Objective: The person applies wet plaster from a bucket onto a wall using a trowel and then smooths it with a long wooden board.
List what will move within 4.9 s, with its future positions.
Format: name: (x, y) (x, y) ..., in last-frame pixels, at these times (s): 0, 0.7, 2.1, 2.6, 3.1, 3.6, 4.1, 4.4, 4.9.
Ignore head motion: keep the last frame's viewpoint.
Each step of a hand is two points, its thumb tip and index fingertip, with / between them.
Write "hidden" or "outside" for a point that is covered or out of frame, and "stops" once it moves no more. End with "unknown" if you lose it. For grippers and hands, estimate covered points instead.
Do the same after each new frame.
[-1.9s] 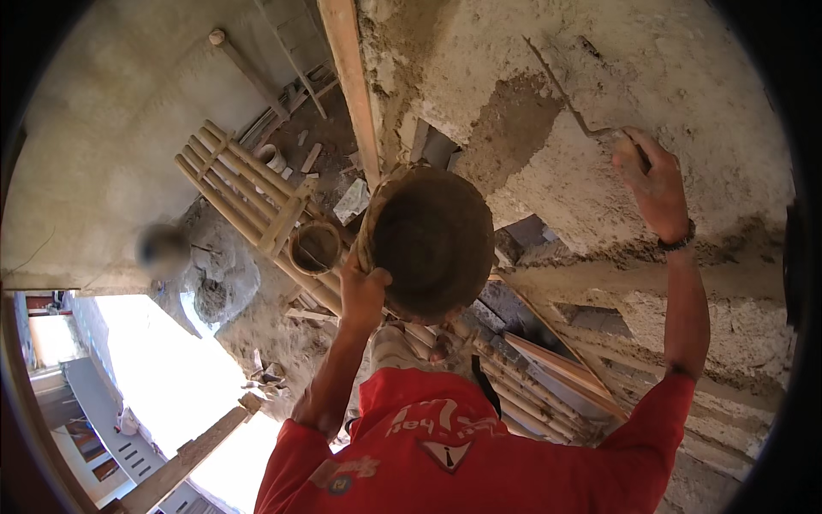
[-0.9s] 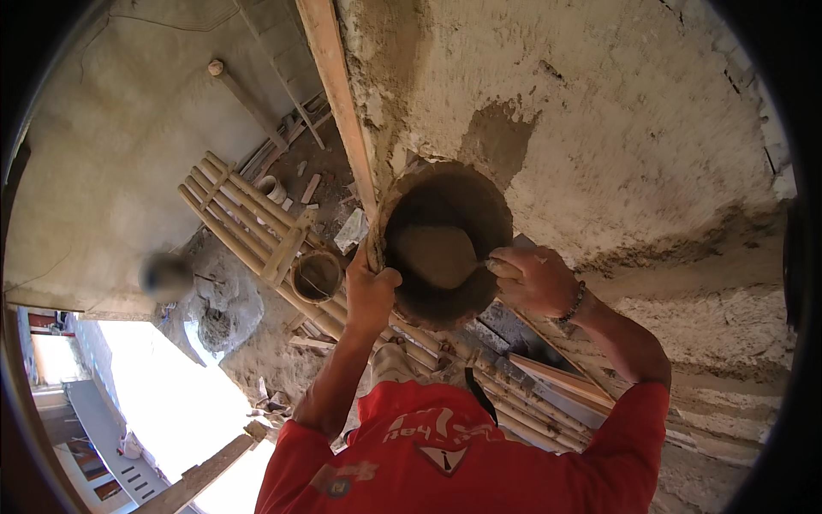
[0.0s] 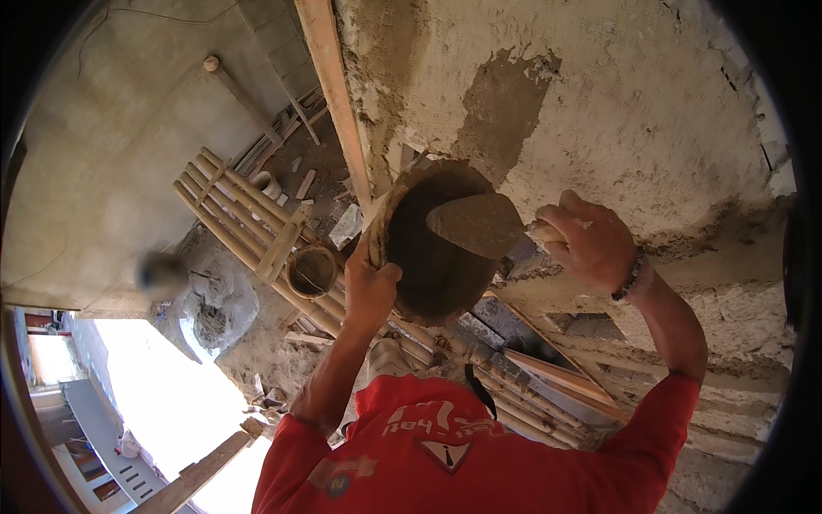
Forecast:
plaster-caked white bucket: (433, 242) (449, 233) (464, 231) (435, 214) (422, 218) (462, 218) (462, 209) (436, 200) (429, 205)
wooden-handled trowel: (503, 229) (468, 245) (492, 255) (504, 205) (684, 28) (516, 208) (471, 236) (514, 185) hidden
left hand: (394, 270)/(390, 224) (399, 263)/(396, 217) (424, 265)/(416, 221) (383, 257)/(375, 214) (372, 258)/(364, 216) (420, 251)/(410, 210) (406, 247)/(398, 208) (378, 248)/(371, 207) (375, 251)/(367, 207)
right hand: (553, 238)/(553, 213) (510, 267)/(506, 238) (507, 272)/(500, 248) (582, 234)/(580, 195) (715, 67)/(713, 54) (538, 226)/(537, 208) (516, 258)/(512, 231) (605, 210)/(603, 175) unknown

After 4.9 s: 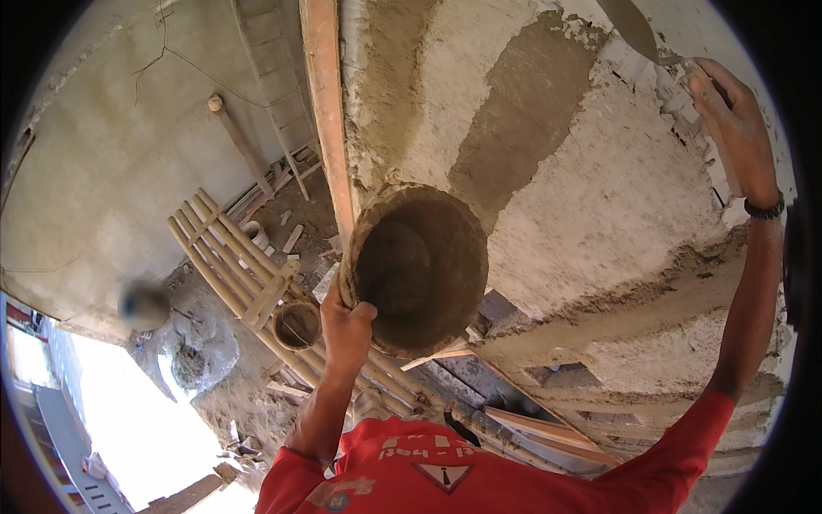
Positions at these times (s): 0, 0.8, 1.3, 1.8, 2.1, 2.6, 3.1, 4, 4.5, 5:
plaster-caked white bucket: (415, 270) (444, 279) (427, 256) (406, 256) (413, 275) (423, 320) (427, 313) (376, 312) (401, 314) (410, 309)
wooden-handled trowel: (655, 51) (481, 284) (469, 265) (592, 135) (672, 55) (467, 309) (459, 320) (468, 276) (460, 322) (431, 329)
left hand: (368, 307)/(361, 270) (412, 311)/(403, 270) (374, 297)/(369, 265) (355, 299)/(347, 254) (365, 314)/(357, 271) (394, 346)/(385, 324) (411, 350)/(396, 310) (351, 348)/(337, 316) (377, 343)/(366, 324) (387, 344)/(373, 316)
right hand: (689, 85)/(689, 64) (495, 298)/(492, 283) (526, 290)/(523, 261) (646, 164)/(636, 141) (697, 88)/(691, 62) (496, 322)/(490, 306) (462, 333)/(459, 322) (503, 283)/(502, 272) (493, 335)/(491, 318) (435, 350)/(434, 319)

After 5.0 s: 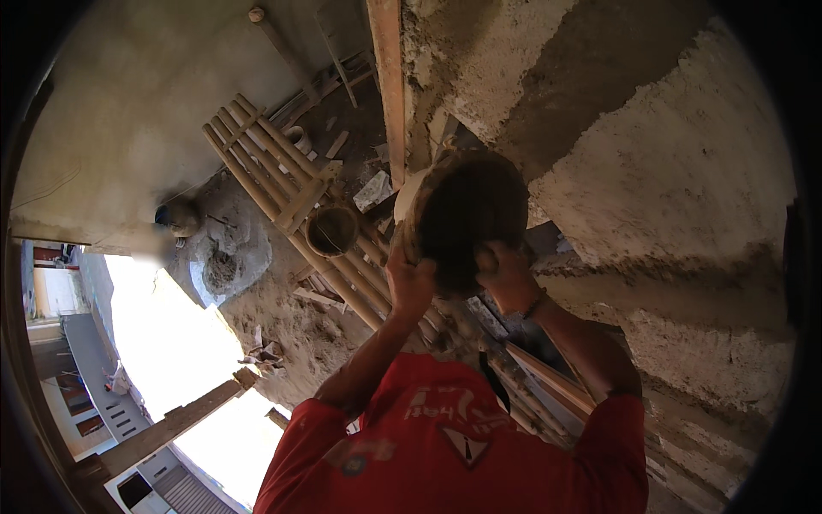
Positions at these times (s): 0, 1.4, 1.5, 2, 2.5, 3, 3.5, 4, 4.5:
plaster-caked white bucket: (462, 222) (472, 244) (466, 244) (464, 233) (458, 236) (445, 220) (410, 238) (431, 246) (436, 239)
wooden-handled trowel: (480, 251) (496, 251) (489, 266) (507, 234) (469, 265) (470, 237) (494, 217) (478, 265) (461, 260)
left hand: (430, 260)/(418, 226) (442, 275)/(430, 244) (439, 275)/(424, 240) (438, 270)/(430, 225) (429, 272)/(424, 230) (414, 253)/(400, 225) (388, 267)/(379, 245) (407, 274)/(395, 250) (410, 262)/(405, 241)
right hand: (482, 275)/(485, 240) (502, 269)/(498, 246) (493, 285)/(488, 263) (514, 247)/(509, 226) (472, 282)/(471, 264) (497, 261)/(496, 240) (527, 231)/(528, 215) (504, 286)/(503, 275) (471, 274)/(460, 260)

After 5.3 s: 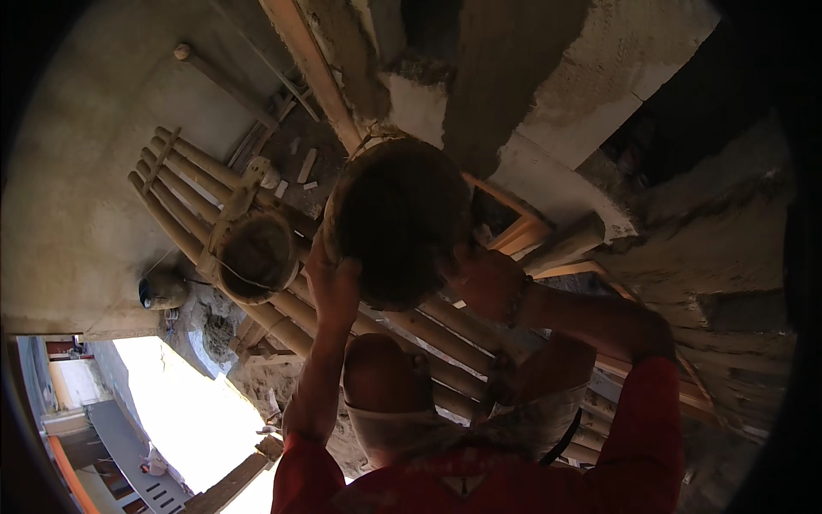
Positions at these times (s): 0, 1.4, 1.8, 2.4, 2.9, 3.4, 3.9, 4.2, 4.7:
plaster-caked white bucket: (397, 222) (397, 222) (396, 233) (397, 229) (408, 223) (415, 225) (405, 224) stops
wooden-handled trowel: (444, 263) (468, 225) (591, 105) (439, 196) (450, 214) (454, 210) (454, 196) (455, 206) (415, 249)
left hand: (356, 259)/(341, 218) (365, 269)/(344, 231) (360, 276)/(339, 238) (362, 273)/(343, 237) (367, 269)/(353, 233) (375, 272)/(359, 236) (379, 268)/(352, 228) (379, 276)/(354, 231) (368, 265)/(347, 228)
right hand: (458, 275)/(446, 251) (555, 263)/(533, 203) (609, 129)/(602, 91) (492, 224)/(471, 200) (491, 235)/(467, 221) (485, 235)/(470, 218) (482, 218)/(466, 194) (473, 221)/(461, 204) (451, 266)/(439, 242)

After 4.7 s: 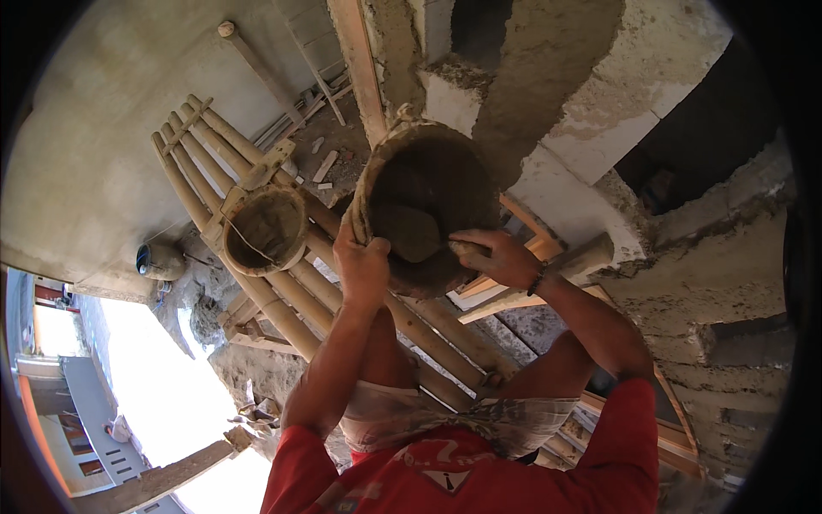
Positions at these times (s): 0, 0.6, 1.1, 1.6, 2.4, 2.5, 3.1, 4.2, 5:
plaster-caked white bucket: (425, 208) (372, 264) (390, 268) (419, 250) (433, 248) (432, 248) (420, 232) (396, 217) (393, 237)
wooden-handled trowel: (430, 239) (472, 263) (556, 237) (445, 238) (448, 245) (450, 248) (451, 248) (437, 234) (410, 254)
left hand: (382, 243)/(367, 205) (340, 296)/(329, 270) (360, 298)/(353, 275) (375, 277)/(373, 244) (388, 271)/(387, 238) (389, 271)/(385, 240) (383, 268)/(371, 238) (373, 271)/(363, 235) (369, 280)/(354, 254)
right hand: (464, 261)/(455, 236) (526, 281)/(512, 244) (562, 257)/(558, 239) (471, 259)/(457, 240) (471, 274)/(470, 267) (469, 278)/(470, 272) (470, 273)/(465, 254) (449, 242)/(444, 229) (439, 275)/(432, 259)

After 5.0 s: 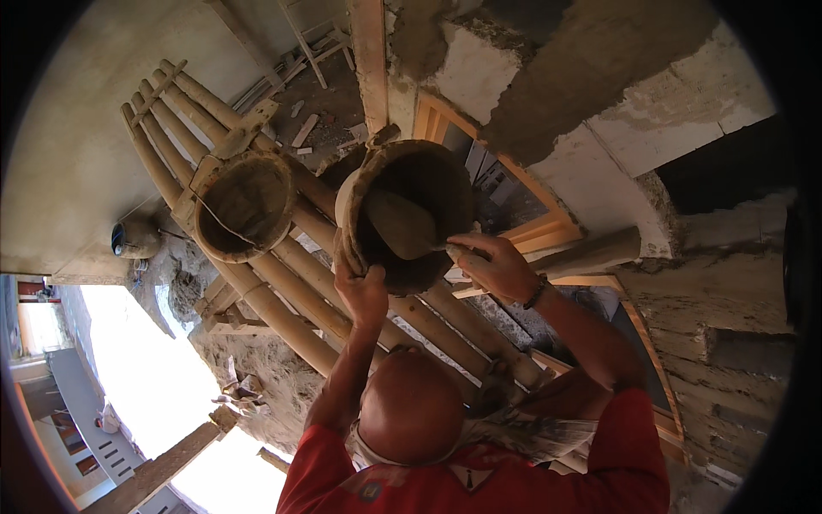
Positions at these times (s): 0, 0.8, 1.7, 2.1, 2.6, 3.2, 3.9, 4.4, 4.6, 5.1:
plaster-caked white bucket: (405, 216) (381, 259) (385, 270) (394, 269) (412, 256) (410, 253) (348, 301) (162, 376) (120, 356) hidden
wooden-handled trowel: (426, 238) (585, 159) (503, 180) (519, 171) (503, 235) (524, 236) (531, 238) (459, 270) (446, 264) (291, 182)
left hand: (376, 267)/(357, 235) (357, 308)/(340, 281) (362, 316)/(345, 289) (367, 313)/(351, 286) (380, 298)/(366, 267) (377, 299)/(362, 270) (327, 345)/(309, 324) (175, 406)/(163, 404) (147, 370)/(131, 374) (309, 312)/(286, 308)
right hand: (462, 264)/(451, 244) (611, 187)/(608, 163) (517, 207)/(521, 193) (538, 207)/(542, 186) (571, 273)/(564, 232) (578, 259)/(571, 226) (530, 262)/(518, 236) (488, 282)/(478, 259) (466, 279)/(456, 259) (354, 175)/(319, 160)

